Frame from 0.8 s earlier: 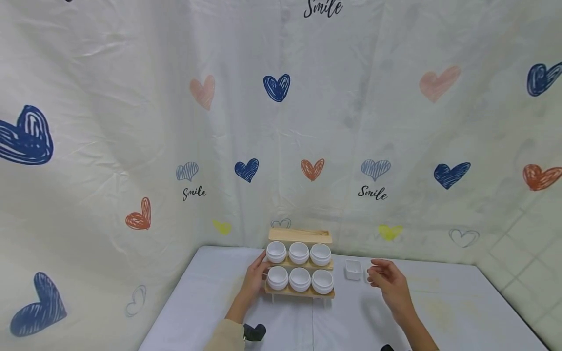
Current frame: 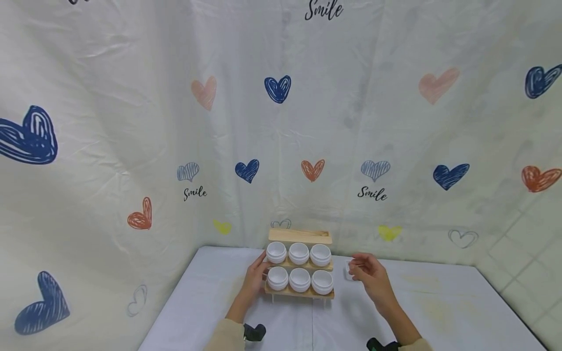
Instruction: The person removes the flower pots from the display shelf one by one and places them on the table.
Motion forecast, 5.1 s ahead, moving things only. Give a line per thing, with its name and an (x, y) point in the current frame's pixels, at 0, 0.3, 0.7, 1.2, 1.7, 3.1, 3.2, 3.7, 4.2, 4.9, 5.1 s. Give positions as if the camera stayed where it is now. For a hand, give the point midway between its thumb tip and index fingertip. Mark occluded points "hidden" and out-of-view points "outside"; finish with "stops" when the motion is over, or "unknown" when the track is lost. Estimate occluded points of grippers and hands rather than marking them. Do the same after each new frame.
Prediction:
right hand: (359, 260) (350, 257) (341, 255) (336, 253) (333, 252) (328, 254) (329, 255) (329, 255) (330, 256) (336, 254) (337, 254)

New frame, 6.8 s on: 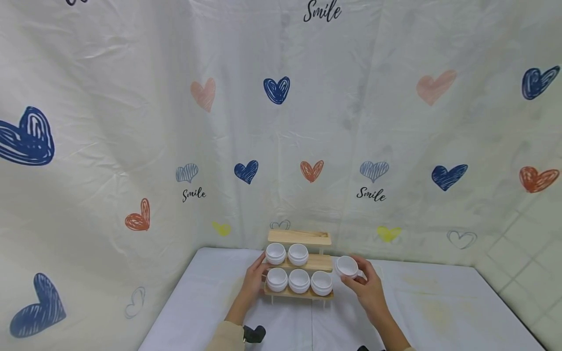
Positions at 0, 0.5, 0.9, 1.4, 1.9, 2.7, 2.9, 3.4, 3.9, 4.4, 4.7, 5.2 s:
round white flower pot: (347, 267) (349, 272) (350, 277) (352, 281) (353, 284) (353, 288) stops
right hand: (354, 267) (356, 272) (358, 277) (359, 281) (360, 285) (362, 290) stops

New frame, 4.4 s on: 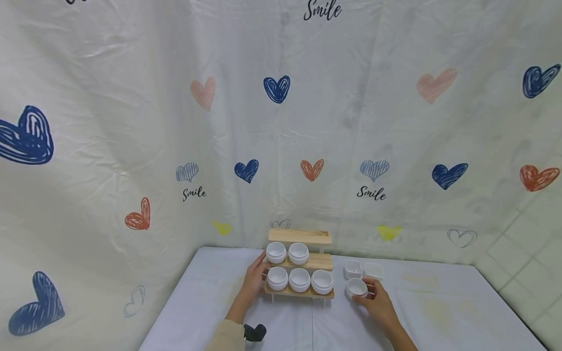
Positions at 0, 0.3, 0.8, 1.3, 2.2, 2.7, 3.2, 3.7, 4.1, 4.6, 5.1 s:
right hand: (366, 291) (366, 291) (365, 289) (366, 289) (366, 288) (368, 289) (375, 282) (358, 269) (342, 258) (326, 254) (317, 252)

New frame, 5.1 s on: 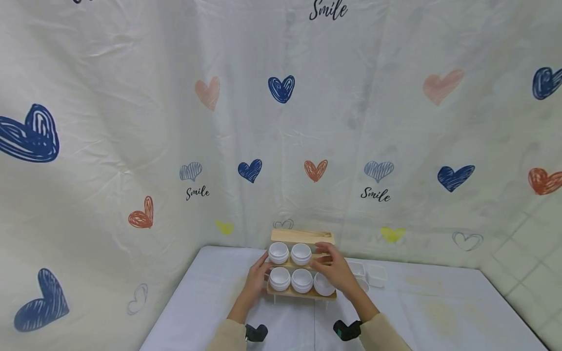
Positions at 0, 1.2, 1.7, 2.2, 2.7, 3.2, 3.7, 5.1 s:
round white flower pot: (301, 254) (301, 254) (301, 254) (301, 254) (301, 254) (302, 254) (304, 253) (322, 257)
right hand: (320, 253) (308, 254) (308, 254) (308, 255) (309, 255) (309, 254) (312, 253) (329, 257)

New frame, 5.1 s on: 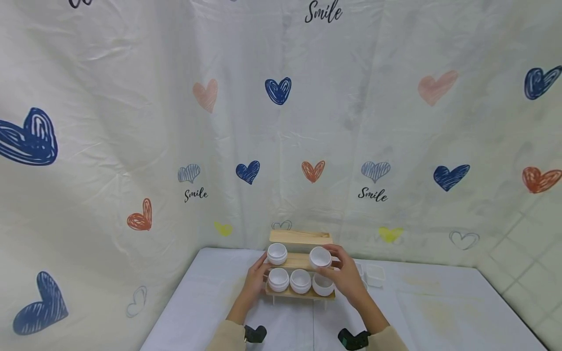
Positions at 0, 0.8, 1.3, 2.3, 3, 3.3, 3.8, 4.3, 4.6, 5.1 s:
round white flower pot: (321, 257) (332, 264) (337, 268) (346, 273) (352, 275) (356, 277) (361, 280) (365, 282) (369, 284) (376, 287)
right hand: (327, 257) (340, 264) (346, 267) (354, 273) (359, 276) (363, 277) (368, 278) (374, 281) (377, 282) (385, 287)

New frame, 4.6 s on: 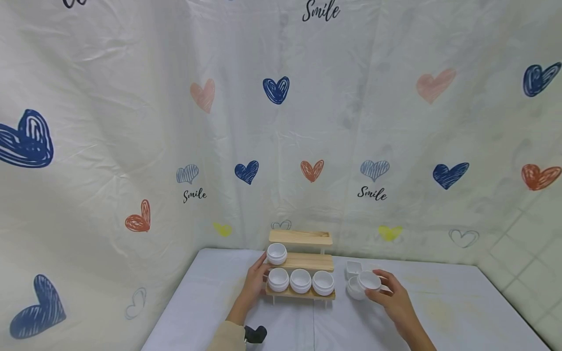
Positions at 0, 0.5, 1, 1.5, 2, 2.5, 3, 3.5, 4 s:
round white flower pot: (369, 283) (377, 286) (380, 289) stops
right hand: (377, 281) (385, 286) (389, 289) stops

